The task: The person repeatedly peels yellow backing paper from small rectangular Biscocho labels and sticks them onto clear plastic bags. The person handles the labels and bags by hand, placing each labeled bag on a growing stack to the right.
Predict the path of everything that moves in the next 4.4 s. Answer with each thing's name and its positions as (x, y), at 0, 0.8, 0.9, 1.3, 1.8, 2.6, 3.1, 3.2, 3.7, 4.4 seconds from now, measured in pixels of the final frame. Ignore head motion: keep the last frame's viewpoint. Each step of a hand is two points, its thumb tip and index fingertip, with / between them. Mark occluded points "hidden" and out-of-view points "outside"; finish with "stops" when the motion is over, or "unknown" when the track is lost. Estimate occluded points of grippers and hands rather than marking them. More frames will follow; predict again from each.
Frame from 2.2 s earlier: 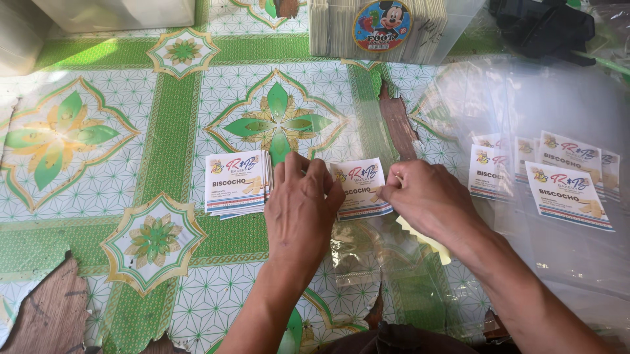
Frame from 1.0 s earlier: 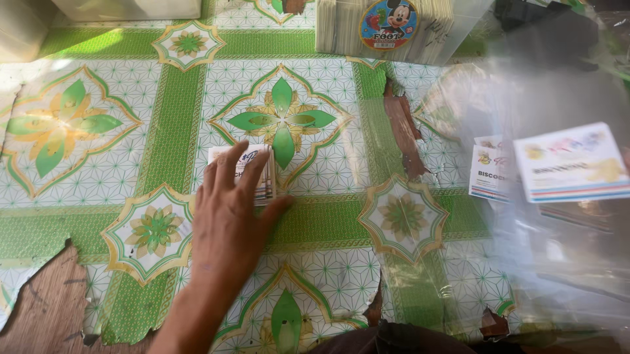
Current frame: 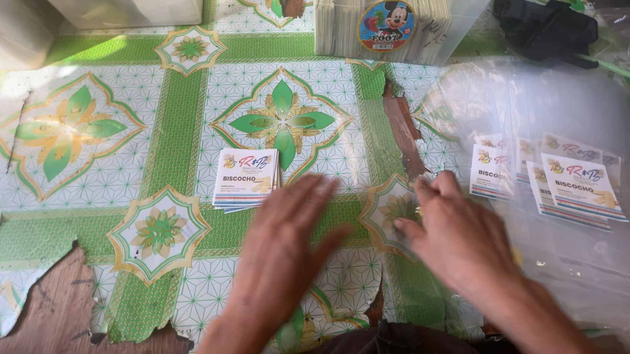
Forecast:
Biscocho label: (245, 177) (245, 177) (261, 174) (255, 154) (403, 132) (396, 182) (455, 235) (455, 235) (453, 239) (449, 229)
clear plastic bag: (394, 214) (376, 203) (378, 204) (378, 216) stops
bunch of yellow backing papers: (419, 210) (419, 238) (421, 238) (430, 228) (466, 203) (477, 207) (501, 194) (523, 200) (497, 267) (498, 252)
left hand: (345, 230)/(330, 186) (294, 214)/(282, 163) (278, 211)/(269, 175) (261, 162)/(258, 156) (357, 122)/(378, 144) (397, 162)/(391, 168) (347, 163)/(363, 170) (348, 174)/(355, 176) (399, 225)/(392, 196) (403, 235)/(393, 203)
right hand: (398, 225)/(422, 187) (370, 204)/(395, 172) (371, 205)/(395, 172) (372, 191)/(378, 176) (402, 140)/(395, 136) (395, 165)/(395, 160) (451, 131)/(442, 136) (447, 162)/(452, 158) (428, 240)/(444, 211) (441, 248)/(444, 210)

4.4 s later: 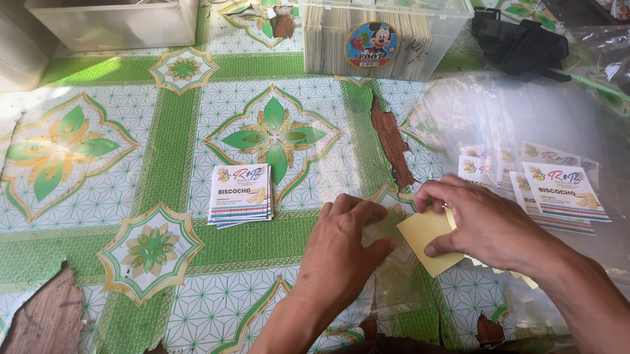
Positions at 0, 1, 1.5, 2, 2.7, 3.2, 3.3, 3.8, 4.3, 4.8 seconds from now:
Biscocho label: (435, 239) (388, 189) (404, 167) (400, 176) (389, 201) (385, 181) (380, 175) (380, 164) (349, 150) (367, 192)
bunch of yellow backing papers: (482, 260) (469, 219) (461, 223) (460, 221) (452, 225) (457, 226) (457, 226) (418, 218) (457, 219) (450, 241)
left hand: (390, 247)/(380, 215) (363, 171)/(364, 168) (372, 168)/(379, 170) (368, 162)/(382, 170) (372, 173)/(378, 179) (367, 172)/(377, 180) (374, 176)/(380, 182) (352, 160)/(360, 169) (359, 157)/(350, 166) (339, 184)/(326, 189)
right hand: (429, 258)/(430, 220) (407, 178)/(411, 171) (401, 175)/(397, 171) (398, 172)/(393, 168) (391, 185)/(388, 182) (398, 186)/(398, 186) (400, 187)/(400, 185) (394, 153)/(406, 161) (433, 138)/(433, 162) (390, 196)/(391, 209)

